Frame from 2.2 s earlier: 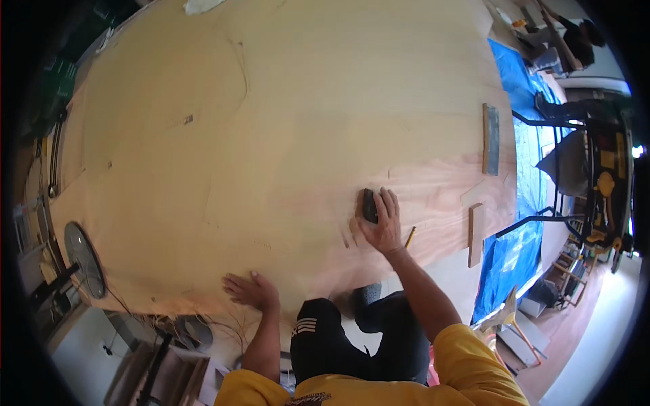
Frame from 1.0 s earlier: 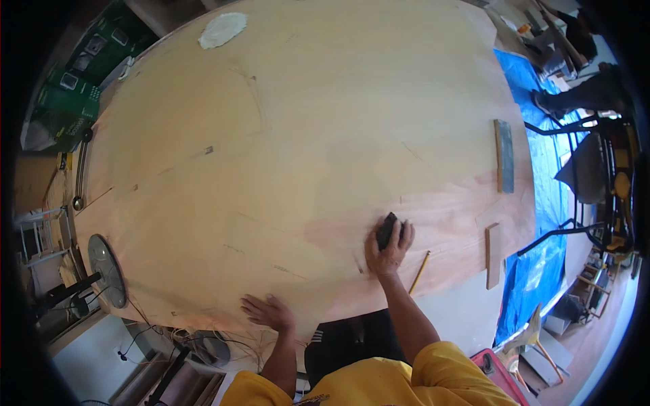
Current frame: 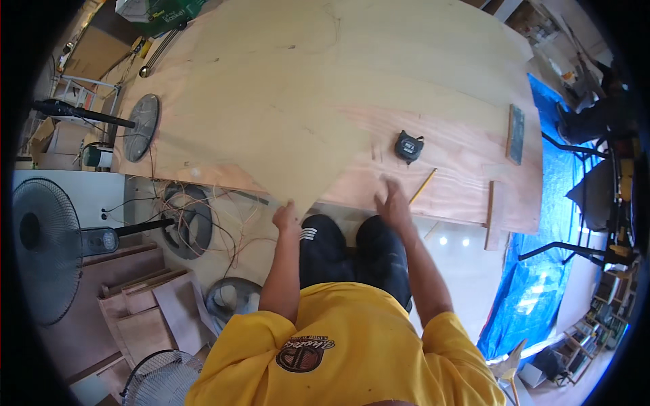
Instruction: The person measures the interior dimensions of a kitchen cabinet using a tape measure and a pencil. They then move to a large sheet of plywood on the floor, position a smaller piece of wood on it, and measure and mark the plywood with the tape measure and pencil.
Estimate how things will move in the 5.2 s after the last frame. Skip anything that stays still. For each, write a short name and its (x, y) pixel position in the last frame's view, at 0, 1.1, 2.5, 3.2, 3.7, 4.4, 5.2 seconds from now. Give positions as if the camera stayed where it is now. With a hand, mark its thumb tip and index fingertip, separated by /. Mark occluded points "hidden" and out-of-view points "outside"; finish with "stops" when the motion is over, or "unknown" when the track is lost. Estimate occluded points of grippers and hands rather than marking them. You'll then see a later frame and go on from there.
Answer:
long rectangular laminate piece: (432, 56) (432, 56) (436, 43) (347, 161) (359, 179) (462, 234) (463, 291)
squarish laminate piece: (300, 160) (322, 155) (329, 154) stops
left hand: (291, 200)/(288, 200) (325, 210)/(329, 199) (362, 14)/(360, 18) (264, 260)/(265, 266) (262, 278)/(267, 287) (300, 261)/(315, 252) (390, 285)/(393, 278)
right hand: (377, 197)/(385, 179) (380, 225)/(382, 216) (375, 172)/(381, 157) (388, 158)/(382, 145) (362, 162)/(344, 157) (498, 326)/(519, 299) (418, 327)/(419, 328)

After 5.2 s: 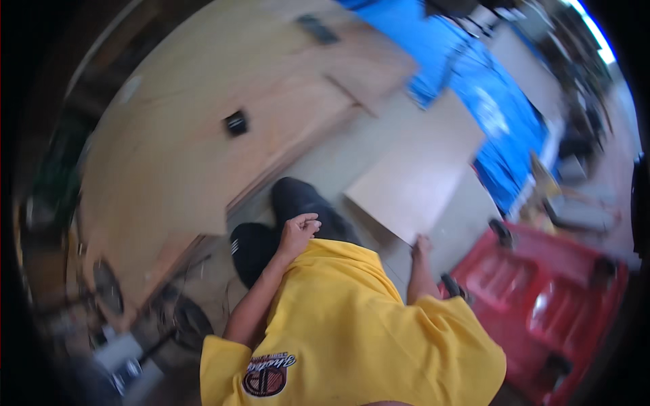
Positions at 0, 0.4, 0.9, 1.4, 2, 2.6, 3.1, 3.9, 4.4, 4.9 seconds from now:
long rectangular laminate piece: (421, 170) (423, 191) (423, 191) (423, 191) (423, 191) (423, 191) (423, 191) (423, 191) (423, 191) hidden
notched laminate offcut: (188, 68) (188, 68) (188, 68) (186, 64) (165, 81) (176, 81) (173, 99) (464, 132) (483, 157) (444, 145)
squarish laminate piece: (193, 198) (193, 198) (193, 198) (193, 198) (193, 198) (193, 198) (193, 198) (193, 198) (186, 193) (243, 191)
left hand: (317, 222)/(317, 216) (220, 216)/(214, 214) (192, 169)/(181, 175) unknown
right hand: (418, 233)/(420, 233) (437, 234)/(442, 233) (259, 62)/(279, 58) (254, 52)/(271, 50) (200, 70)/(198, 62) (198, 69)/(205, 52) (195, 99)/(197, 94) (483, 159)/(490, 146) (485, 197)/(490, 189) (287, 167)/(276, 168)

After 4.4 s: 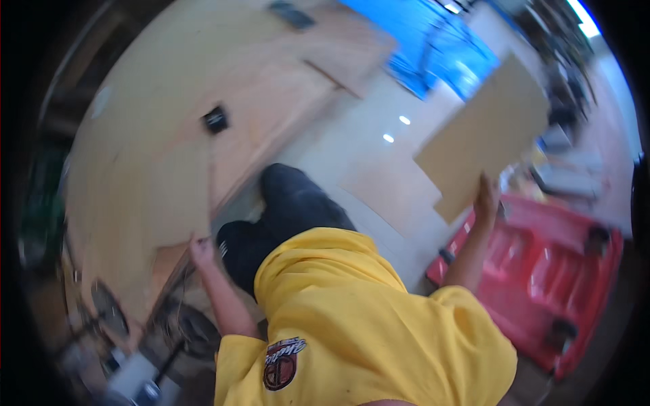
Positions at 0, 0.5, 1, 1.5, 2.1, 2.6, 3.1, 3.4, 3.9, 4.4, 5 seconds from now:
notched laminate offcut: (482, 137) (441, 125) (441, 125) (441, 125) (441, 125) (441, 125) (441, 125) hidden hidden hidden hidden
squarish laminate piece: (181, 193) (245, 184) (319, 138) (419, 153) (373, 150) stops
long laminate piece: hidden (140, 233) (140, 233) (140, 233) (140, 233) (128, 231) (137, 228) (187, 185) (325, 88) (446, 148) (412, 139)
left hand: (196, 228)/(199, 222) (267, 224)/(260, 209) (292, 215)/(293, 201) (180, 224)/(182, 220) (167, 205)/(172, 203) (170, 179)/(152, 194) (202, 208)/(197, 204) (250, 227)/(243, 217) (239, 223)/(236, 218) (245, 226)/(246, 224) (170, 161)/(178, 160)
right hand: (486, 177)/(490, 168) (288, 158)/(275, 158) (378, 149)/(375, 136) (440, 212)/(441, 201) (403, 215)/(406, 216) (382, 198)/(388, 196) (337, 171)/(341, 166) (231, 199)/(229, 191) (453, 144)/(448, 136) (427, 206)/(424, 203) (299, 151)/(302, 139)

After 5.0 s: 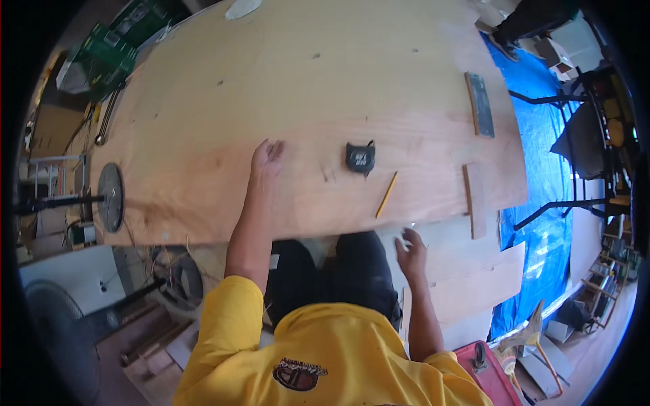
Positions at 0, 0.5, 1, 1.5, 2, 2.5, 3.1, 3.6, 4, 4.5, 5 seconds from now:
black tape measure: (360, 157) (356, 159) (370, 247) (355, 269) (352, 266) (354, 264) (361, 261) (402, 209) (403, 208) (421, 262) (384, 176)
yellow pencil: (386, 194) (386, 194) (386, 194) (386, 194) (386, 194) (386, 194) (386, 194) (389, 195) (391, 196) (414, 230) (371, 158)
large beige laminate sheet: (279, 63) (279, 63) (279, 63) (283, 64) (281, 58) (287, 83) (281, 125) (265, 129) (253, 140) (255, 127) (249, 131)
left hand: (265, 141)/(272, 144) (258, 118)/(266, 115) (265, 103)/(269, 107) (268, 121)/(279, 131) (270, 105)/(272, 107) (282, 147)/(285, 148) (269, 190)/(270, 191) (278, 193)/(278, 198) (290, 197)/(288, 203) (273, 191)/(276, 194) (303, 222)/(305, 222)
right hand: (395, 241)/(404, 231) (347, 174)/(347, 143) (360, 257)/(372, 231) (346, 280)/(352, 252) (345, 274)/(354, 247) (346, 273)/(356, 246) (352, 271)/(366, 244) (389, 209)/(396, 199) (389, 205)/(397, 202) (413, 249)/(415, 250) (371, 184)/(377, 170)

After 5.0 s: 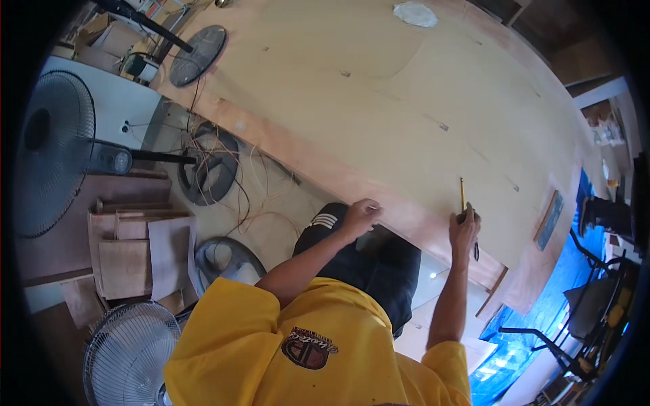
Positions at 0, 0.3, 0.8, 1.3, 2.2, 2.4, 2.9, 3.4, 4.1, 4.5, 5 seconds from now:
black tape measure: (465, 218) (395, 244) (395, 254) (476, 321) (429, 204) (438, 205) (441, 202) (440, 201) (480, 240) (476, 239) (471, 229)
left hand: (381, 206)/(380, 207) (394, 229)/(397, 233) (390, 253)/(386, 249) (249, 136)/(250, 137) (341, 239)/(340, 236) (340, 235)/(339, 233) (355, 210)/(357, 204) (344, 152)/(345, 137) (343, 152)/(344, 141) stops
right hand: (453, 216)/(463, 209) (388, 245)/(398, 231) (379, 260)/(392, 244) (477, 322)/(481, 310) (422, 205)/(423, 196) (430, 206)/(432, 198) (434, 201)/(436, 190) (434, 200)/(435, 188) (476, 241)/(483, 228) (471, 235)/(480, 226) (470, 218)/(475, 217)

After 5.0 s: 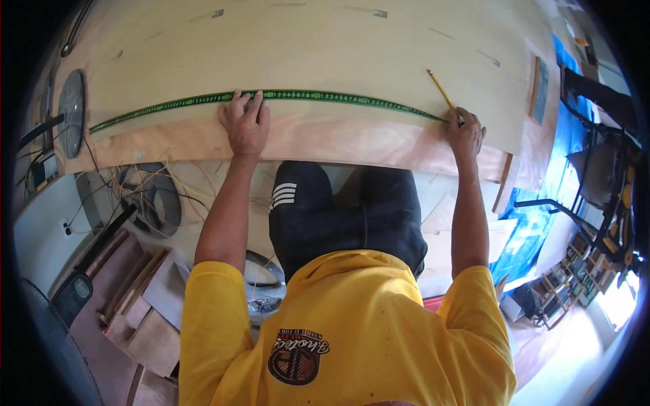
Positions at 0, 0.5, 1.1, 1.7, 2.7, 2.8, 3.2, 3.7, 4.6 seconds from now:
black tape measure: (458, 124) (398, 123) (398, 123) (398, 123) (398, 123) (398, 123) (398, 123) (398, 123) (381, 96)
yellow pencil: (441, 90) (451, 76) (359, 120) (350, 121) (346, 118) (346, 118) (346, 121) (349, 119) (382, 114)
left hand: (265, 105)/(260, 94) (266, 105)/(261, 95) (266, 106)/(261, 95) (268, 105)/(262, 95) (269, 105)/(264, 94) (269, 105)/(263, 94) (269, 105)/(264, 95) (268, 105)/(263, 93) (258, 88)/(254, 74)
right hand: (455, 114)/(459, 110) (423, 82)/(428, 80) (329, 108)/(331, 105) (322, 107)/(325, 104) (322, 109)/(323, 104) (322, 109)/(323, 105) (320, 108)/(323, 104) (321, 109)/(322, 105) (374, 102)/(372, 85)

